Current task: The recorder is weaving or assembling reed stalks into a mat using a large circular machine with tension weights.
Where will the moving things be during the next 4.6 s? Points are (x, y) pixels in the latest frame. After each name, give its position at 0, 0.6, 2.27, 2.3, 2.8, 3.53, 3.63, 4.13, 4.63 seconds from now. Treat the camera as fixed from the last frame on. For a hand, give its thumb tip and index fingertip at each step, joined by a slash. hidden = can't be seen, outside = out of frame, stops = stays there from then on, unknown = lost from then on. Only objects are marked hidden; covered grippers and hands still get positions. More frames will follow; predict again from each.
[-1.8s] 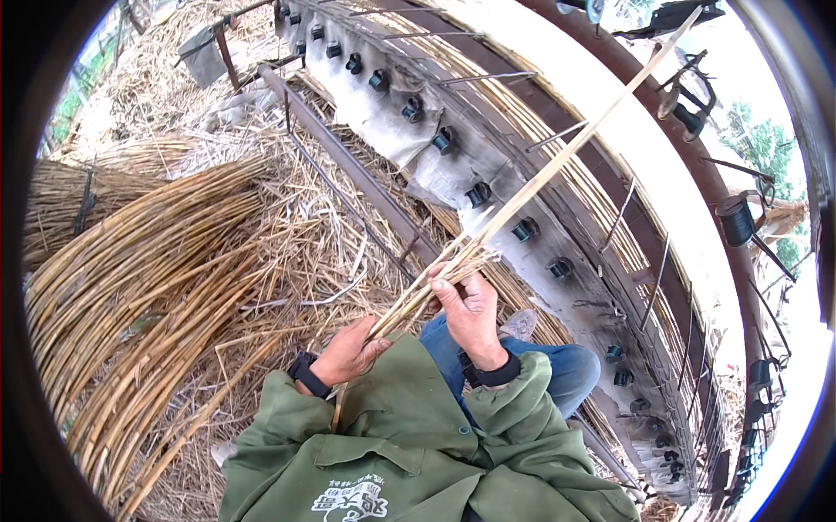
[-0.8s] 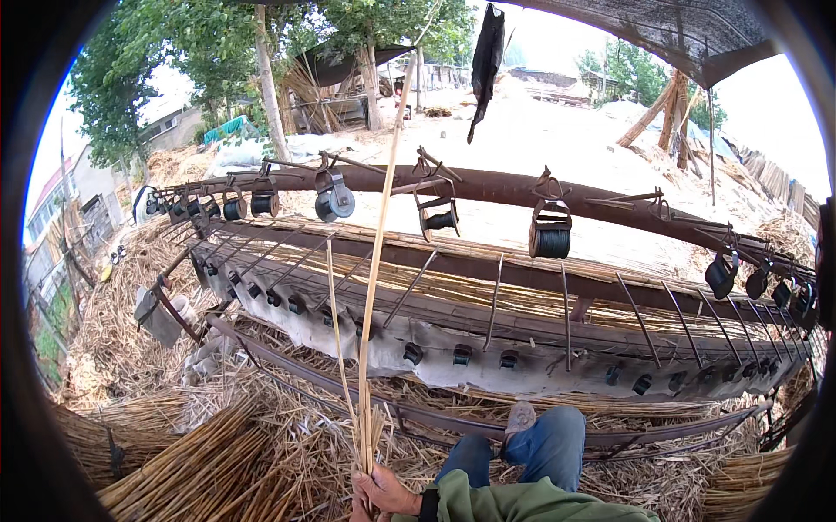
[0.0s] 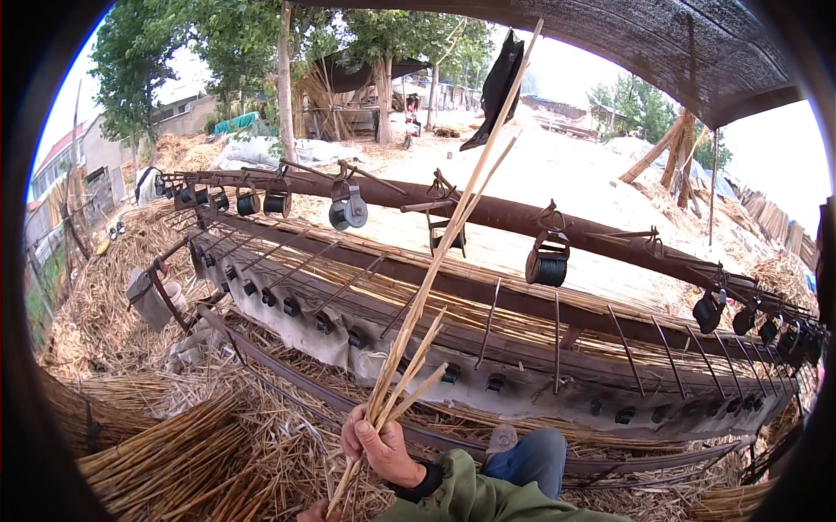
bunch of reed stalks: (398, 372) (427, 350) (449, 384) (426, 393) (560, 392) (632, 414) (650, 411) (630, 421) (640, 415)
single pale reed stalk: hidden hidden (287, 486) (284, 486) (302, 463) (372, 435) (372, 429) (345, 415) (331, 383)
left hand: (339, 511)/(337, 503) outside/(352, 518) (222, 453)/(220, 447) (227, 463)/(225, 457) (304, 462)/(309, 464) (449, 470)/(457, 468) (440, 466)/(447, 464) (429, 438)/(430, 439) (415, 434)/(413, 435)
right hand: (363, 419)/(355, 424) (389, 384)/(390, 388) (427, 443)/(420, 446) (414, 443)/(409, 445) (524, 417)/(506, 417) (639, 406)/(619, 409) (653, 408)/(635, 411) (625, 419)/(607, 422) (627, 414)/(609, 417)

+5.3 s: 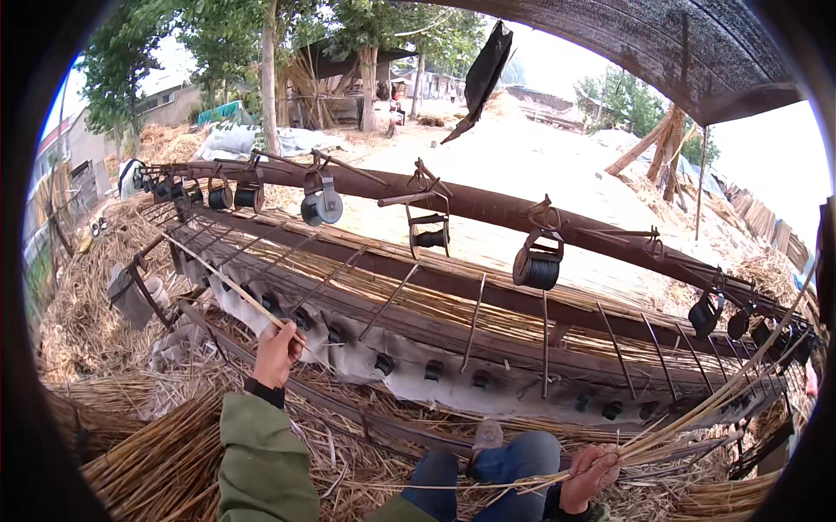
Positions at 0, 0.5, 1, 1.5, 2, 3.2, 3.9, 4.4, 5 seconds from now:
bunch of reed stalks: (627, 454) (631, 450) (636, 450) (632, 441) hidden (580, 422) (431, 437) (481, 427) (543, 448)
single pale reed stalk: (242, 294) (279, 274) (299, 299) (268, 284) (236, 247) hidden (259, 217) (259, 217) hidden
long thick reed stalk: hidden hidden hidden hidden hidden hidden (278, 269) (227, 320) (345, 255)
left hand: (289, 327)/(291, 329) (334, 298)/(343, 307) (364, 316)/(365, 320) (305, 290)/(308, 300) (301, 258)/(304, 270) (326, 259)/(330, 257) (337, 343)/(348, 345) (200, 302)/(211, 308) (395, 268)/(402, 277)
right hand: (614, 453)/(600, 452) (615, 449)/(599, 449) (621, 450)/(606, 450) (621, 443)/(597, 452) (610, 425)/(589, 439) (549, 425)/(535, 435) (412, 445)/(412, 442) (452, 440)/(448, 441) (511, 449)/(508, 459)

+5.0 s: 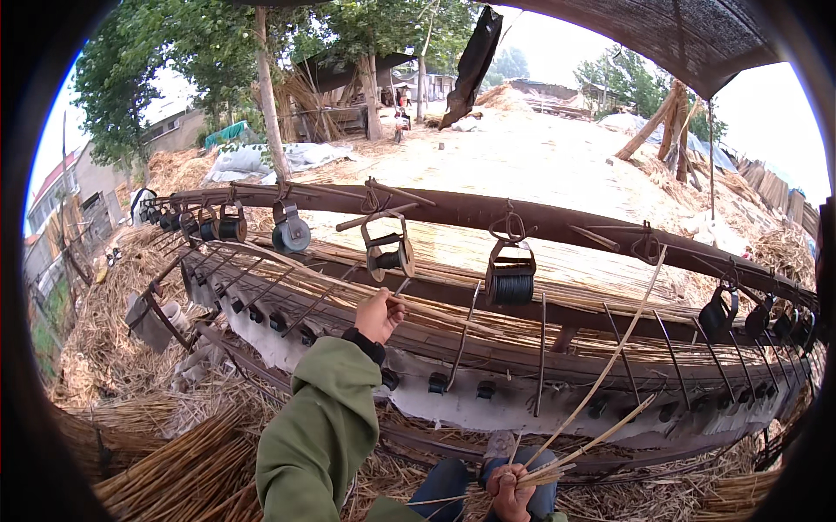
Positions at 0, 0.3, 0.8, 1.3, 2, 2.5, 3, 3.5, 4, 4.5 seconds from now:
bunch of reed stalks: (538, 470) (542, 461) (500, 456) (464, 467) (481, 451) (573, 434) (613, 420) (601, 370) (453, 455) hidden
long slender reed stalk: hidden hidden (525, 346) (354, 345) (393, 362) (418, 373) (479, 304) (524, 300) hidden hidden
bent broken reed stalk: hidden hidden hidden hidden hidden (258, 456) (290, 476) (361, 482) (396, 404) (301, 470)
left hand: (384, 288)/(392, 297) (419, 282)/(418, 289) (481, 455)/(487, 448) (418, 452)/(427, 449) (166, 461)/(167, 457) (272, 450)/(279, 449) (316, 475)/(325, 476) (333, 466)/(340, 468) (433, 490)/(429, 470) (325, 477)/(324, 475)
right hand: (504, 471)/(500, 481) (505, 466)/(502, 475) (473, 466)/(459, 464) (438, 469)/(431, 475) (447, 465)/(452, 463) (594, 403)/(578, 408) (670, 373)/(660, 381) (651, 348)/(644, 344) (424, 468)/(418, 460) (409, 469)/(412, 452)

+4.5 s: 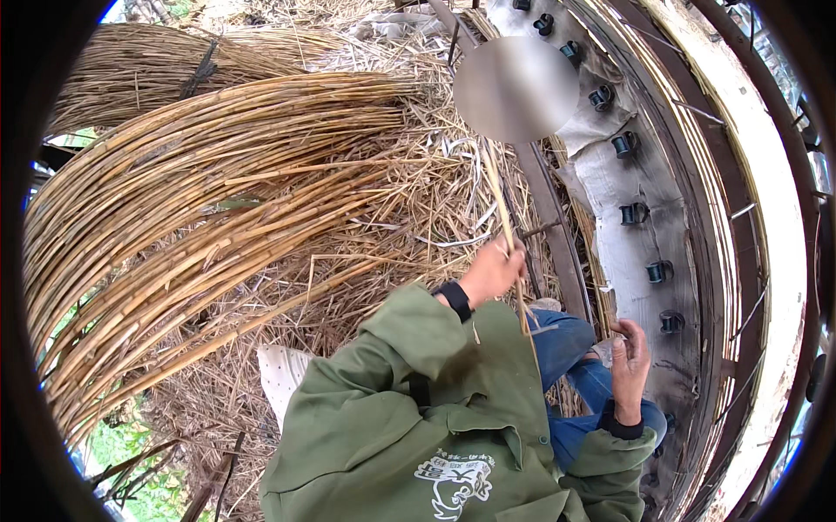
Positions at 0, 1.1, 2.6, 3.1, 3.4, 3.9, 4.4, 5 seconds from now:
bent broken reed stalk: (503, 215) (460, 275) (704, 234) (727, 216) (719, 128) (654, 109) (781, 185) (755, 110)
long curved reed stalk: hidden hidden hidden hidden hidden hidden (436, 153) (364, 30)
left hand: (523, 249)/(523, 245) (568, 337)/(574, 329) (437, 281)/(421, 264) (451, 272)/(445, 279) (460, 264)/(454, 272) (441, 270)/(432, 279) (454, 285)/(445, 297) (473, 227)/(470, 202)
right hand: (618, 340)/(626, 322) (563, 332)/(572, 306) (748, 208)/(738, 209) (740, 203)/(733, 212) (717, 207)/(714, 211) (698, 197)/(702, 193) (726, 192)/(724, 195) (733, 150)/(730, 151)

